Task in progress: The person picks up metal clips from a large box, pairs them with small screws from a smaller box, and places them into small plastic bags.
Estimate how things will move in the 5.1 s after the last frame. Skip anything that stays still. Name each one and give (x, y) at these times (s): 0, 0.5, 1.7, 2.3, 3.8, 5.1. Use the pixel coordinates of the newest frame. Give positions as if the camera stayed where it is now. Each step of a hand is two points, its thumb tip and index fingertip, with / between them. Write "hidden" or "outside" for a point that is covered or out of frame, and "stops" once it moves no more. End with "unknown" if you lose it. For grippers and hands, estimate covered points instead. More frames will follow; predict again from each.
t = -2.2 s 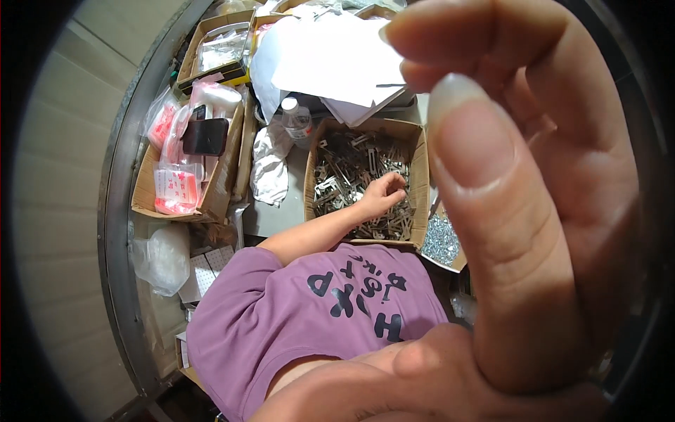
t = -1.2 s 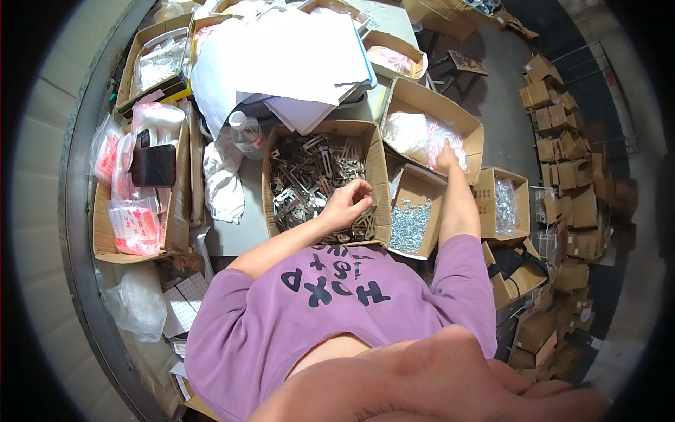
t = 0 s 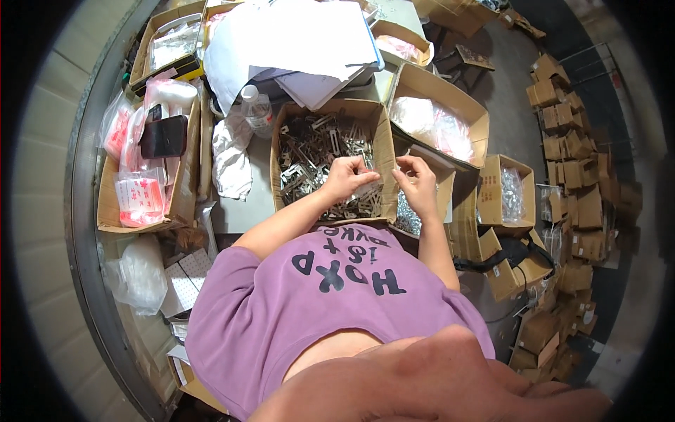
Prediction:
small clear plastic bag: (388, 175) (376, 175) (374, 199) (359, 161) (358, 176) (370, 179)
left hand: (376, 176)/(365, 177) (376, 180)/(374, 172) (376, 213)/(377, 201) (369, 159)/(361, 150) (366, 185)/(370, 168) (376, 190)/(378, 174)
right hand: (395, 172)/(399, 162) (387, 186)/(386, 177) (365, 134)/(365, 130) (382, 163)/(384, 160) (369, 176)/(365, 166) (399, 131)/(398, 127)

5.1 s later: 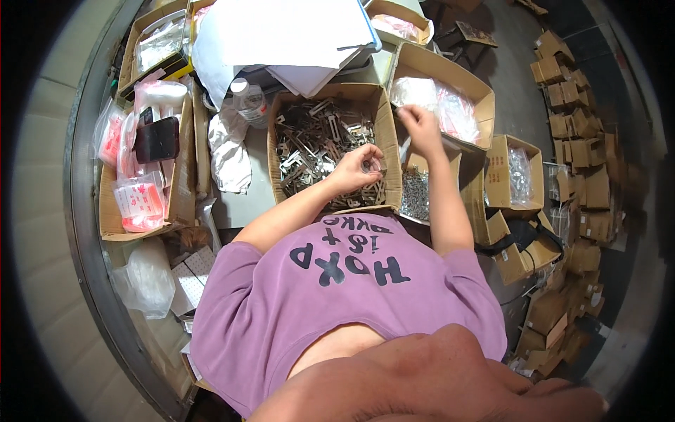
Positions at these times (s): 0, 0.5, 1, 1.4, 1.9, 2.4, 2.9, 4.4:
left hand: (379, 177)/(380, 159) (381, 173)/(381, 155) (382, 171)/(382, 155) (379, 167)/(379, 152) (382, 166)/(380, 149) (381, 171)/(383, 148) (376, 158)/(377, 158) (375, 157)/(374, 150)
right hand: (401, 115)/(400, 110) (404, 98)/(399, 93) (410, 96)/(411, 92) (401, 94)/(401, 96) (406, 89)/(406, 79) (382, 162)/(379, 153) (386, 164)/(390, 160) (444, 132)/(446, 131)

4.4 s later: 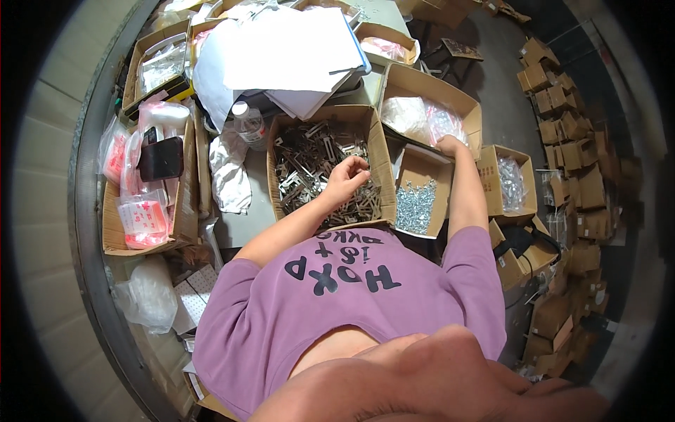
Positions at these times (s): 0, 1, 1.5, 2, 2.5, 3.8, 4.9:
small clear plastic bag: hidden (439, 138) (377, 180) (377, 177) (371, 181) (372, 193) (370, 182)
left hand: (368, 174)/(367, 167) (370, 177)/(367, 164) (373, 178)/(375, 171) (374, 180)/(370, 180) (374, 182)/(371, 177) (378, 207)/(380, 192) (378, 194)/(378, 177)
right hand: (433, 147)/(435, 145) (433, 137)/(433, 134) (389, 182)/(389, 175) (389, 176)/(391, 168) (381, 189)/(381, 178) (354, 140)/(356, 141) (418, 182)/(417, 176)

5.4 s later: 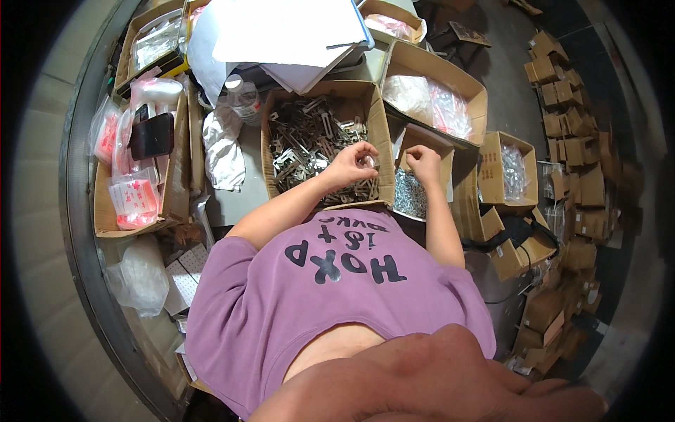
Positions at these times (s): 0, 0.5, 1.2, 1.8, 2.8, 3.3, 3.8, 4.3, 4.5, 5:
small clear plastic bag: hidden hidden hidden hidden hidden hidden hidden hidden (457, 114) (380, 166)
left hand: (377, 175)/(377, 157) (380, 178)/(382, 159) (381, 174)/(381, 156) (379, 172)/(378, 153) (371, 156)/(370, 156) (363, 148)/(363, 152) (373, 165)/(374, 160) (373, 162)/(373, 157) (375, 164)/(374, 155) (377, 163)/(379, 162)
right hand: (408, 156)/(408, 152) (394, 95)/(391, 92) (395, 94)/(397, 91) (405, 98)/(408, 96) (379, 163)/(382, 158) (393, 167)/(398, 168) (481, 129)/(481, 131) (445, 127)/(446, 124) (450, 120)/(453, 116) (385, 163)/(388, 154)

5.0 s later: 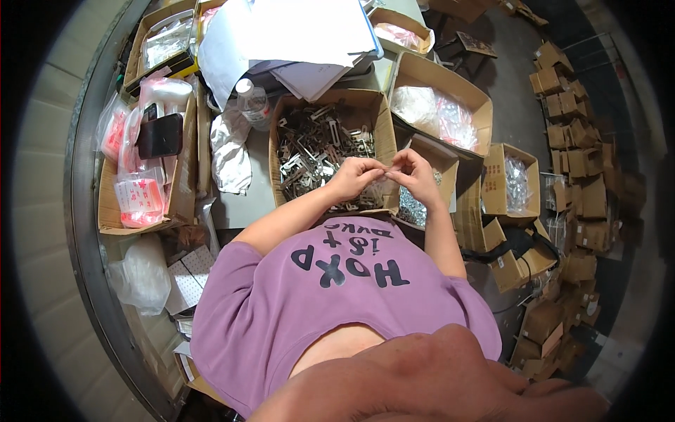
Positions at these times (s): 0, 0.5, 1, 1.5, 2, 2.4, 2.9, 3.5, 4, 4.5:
small clear plastic bag: (385, 175) (384, 171) (365, 159) (328, 124) (320, 123) (317, 121) (315, 119) (316, 120) (327, 123) (321, 122)
flat metal clip: hidden hidden hidden hidden hidden hidden hidden (352, 134) (369, 131) hidden
left hand: (381, 172)/(384, 172) (379, 172)/(373, 169) (370, 164)/(373, 148) (346, 131)/(336, 118) (342, 126)/(330, 113) (336, 121)/(324, 111) (335, 120)/(323, 111) (334, 120)/(322, 110) (345, 129)/(336, 115) (339, 125)/(329, 113)
right hand: (389, 173)/(392, 164) (396, 173)/(398, 165) (377, 174)/(372, 160) (367, 162)/(364, 153) (364, 153)/(360, 149) (354, 142)/(352, 136) (343, 149)/(343, 144) (350, 132)/(352, 128) (374, 122)/(377, 120) (357, 141)/(360, 132)

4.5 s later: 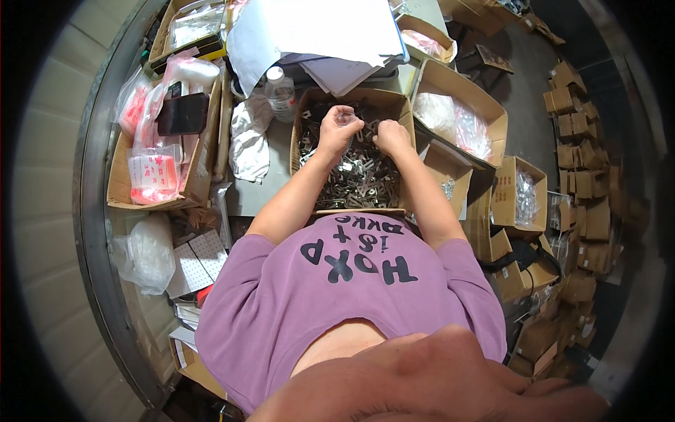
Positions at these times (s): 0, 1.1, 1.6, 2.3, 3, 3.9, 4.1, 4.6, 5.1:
small clear plastic bag: (345, 119) (353, 127) (371, 143) (377, 152) (387, 165) (384, 157) (385, 154) (388, 153) (392, 151)
flat metal clip: hidden (367, 126) (374, 140) hidden hidden hidden hidden hidden hidden
left hand: (362, 124)/(353, 111) (366, 131)/(357, 120) (380, 156)/(378, 139) (388, 167)/(387, 151) (392, 181)/(393, 164) (392, 172)/(391, 156) (393, 170)/(392, 154) (391, 171)/(394, 152) (391, 161)/(396, 149)
right hand: (376, 142)/(379, 133) (379, 124)/(380, 115) (384, 134)/(385, 128) (436, 185)/(435, 183) (404, 158)/(402, 155) (417, 118)/(415, 110) (424, 114)/(424, 106) (386, 161)/(379, 152) (398, 163)/(401, 159)

